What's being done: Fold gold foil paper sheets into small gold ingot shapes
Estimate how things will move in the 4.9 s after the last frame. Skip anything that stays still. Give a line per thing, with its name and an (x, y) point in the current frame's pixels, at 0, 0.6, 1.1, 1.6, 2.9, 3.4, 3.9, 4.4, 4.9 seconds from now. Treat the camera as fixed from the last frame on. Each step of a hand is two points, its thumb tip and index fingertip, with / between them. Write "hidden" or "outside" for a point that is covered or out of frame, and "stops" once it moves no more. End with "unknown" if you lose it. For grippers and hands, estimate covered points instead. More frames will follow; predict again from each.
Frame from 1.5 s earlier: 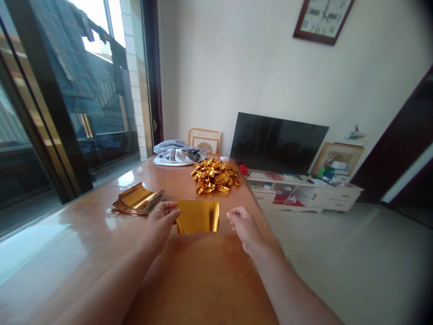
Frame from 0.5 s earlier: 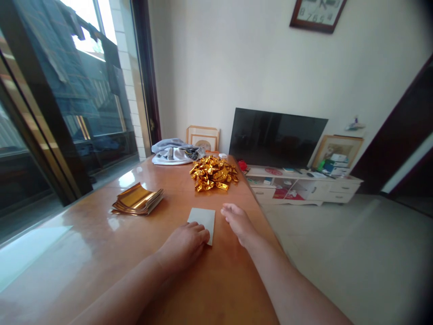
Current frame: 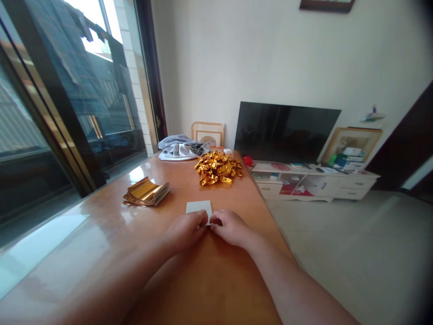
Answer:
left hand: (203, 228)/(204, 228) (194, 227)/(191, 231) (195, 222)/(189, 229) (195, 223)/(188, 229) (196, 221)/(188, 226) (195, 221)/(188, 226) (192, 220)/(194, 214) (201, 231)/(205, 235) (202, 232)/(209, 234)
right hand: (214, 228)/(212, 226) (217, 223)/(220, 229) (218, 223)/(222, 229) (219, 224)/(223, 231) (218, 220)/(222, 226) (218, 221)/(222, 225) (219, 222)/(221, 225) (219, 222)/(221, 225) (222, 220)/(224, 221)

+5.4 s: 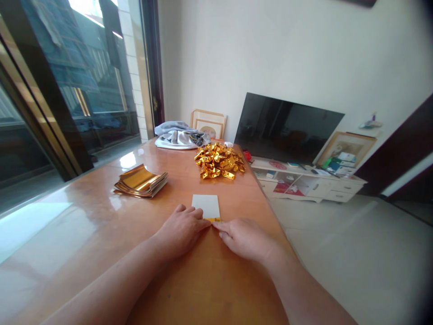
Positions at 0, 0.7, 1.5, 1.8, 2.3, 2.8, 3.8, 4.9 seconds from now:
left hand: (204, 230)/(210, 230) (210, 230)/(209, 231) (190, 217)/(185, 225) (195, 221)/(196, 223) (197, 210)/(194, 203) (201, 207)/(200, 205) (198, 229)/(201, 229) (194, 219)/(195, 222)
right hand: (224, 236)/(212, 228) (226, 233)/(219, 231) (224, 230)/(222, 233) (221, 223)/(222, 225) (219, 215)/(221, 220) (212, 218)/(212, 221) (219, 228)/(218, 231) (217, 221)/(219, 226)

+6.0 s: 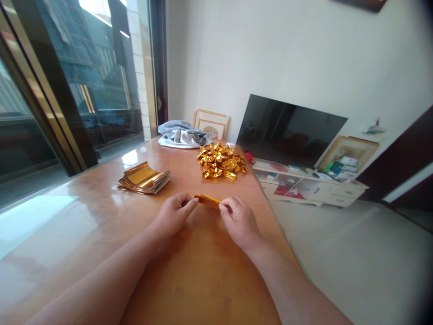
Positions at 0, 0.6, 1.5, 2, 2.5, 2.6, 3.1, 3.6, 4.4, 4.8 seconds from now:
gold foil paper sheet with white back: (208, 201) (209, 198) (210, 215) (215, 212) (214, 212) (213, 211) (211, 208) (211, 210) stops
left hand: (199, 200)/(192, 209) (196, 201)/(195, 204) (200, 215)/(200, 212) (193, 224)/(200, 220) (198, 228)/(208, 225) (199, 227)/(202, 226) (200, 218)/(193, 224) (199, 218)/(191, 222) (198, 219)/(198, 211) (209, 224)/(222, 224)
right hand: (225, 207)/(222, 210) (225, 207)/(223, 206) (220, 219)/(217, 219) unknown

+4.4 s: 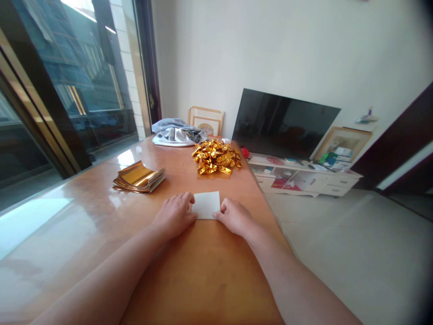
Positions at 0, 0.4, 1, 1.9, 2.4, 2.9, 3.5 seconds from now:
left hand: (194, 214)/(194, 206) (204, 218)/(217, 217) (206, 221)/(213, 223) (206, 222)/(213, 222) (194, 216)/(203, 217) (192, 215)/(200, 214) (191, 214)/(201, 213)
right hand: (215, 215)/(223, 213) (215, 214)/(224, 210) (222, 214)/(225, 213) (221, 212)/(220, 210) (216, 218)/(215, 216) (217, 219)/(215, 219) (207, 218)/(205, 218)

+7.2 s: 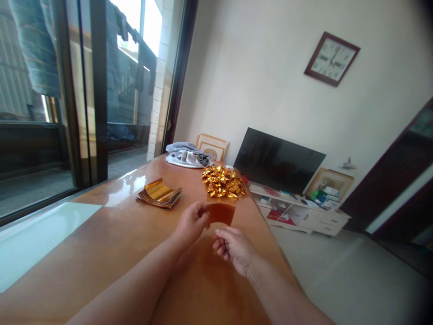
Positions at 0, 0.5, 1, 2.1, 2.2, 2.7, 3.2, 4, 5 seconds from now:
gold foil paper sheet with white back: (220, 214) (221, 211) (220, 240) (220, 228) (220, 228) stops
left hand: (209, 214)/(208, 216) (212, 217)/(209, 215) (208, 226)/(211, 228) (206, 235)/(207, 232) (207, 234)/(207, 230) (208, 235)/(208, 220) (206, 232)/(207, 218) (207, 232)/(205, 213) (203, 226)/(205, 227)
right hand: (217, 230)/(217, 237) (222, 228)/(220, 224) (234, 235)/(228, 233) (227, 239)/(234, 245) stops

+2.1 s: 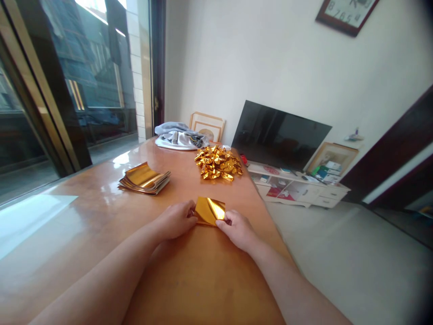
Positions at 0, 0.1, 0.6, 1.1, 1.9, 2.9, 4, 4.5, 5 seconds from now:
left hand: (195, 220)/(197, 216) (196, 219)/(197, 214) (197, 219)/(198, 203) (196, 217)/(197, 202) (197, 216)/(195, 197) (191, 211)/(194, 212) (197, 223)/(205, 230) unknown
right hand: (218, 222)/(225, 227) (218, 221)/(226, 226) (219, 220)/(226, 226) (218, 220)/(226, 226) (218, 219)/(225, 225) (218, 220)/(225, 225) (219, 220)/(224, 223) (219, 220)/(224, 217) (219, 220)/(224, 215)

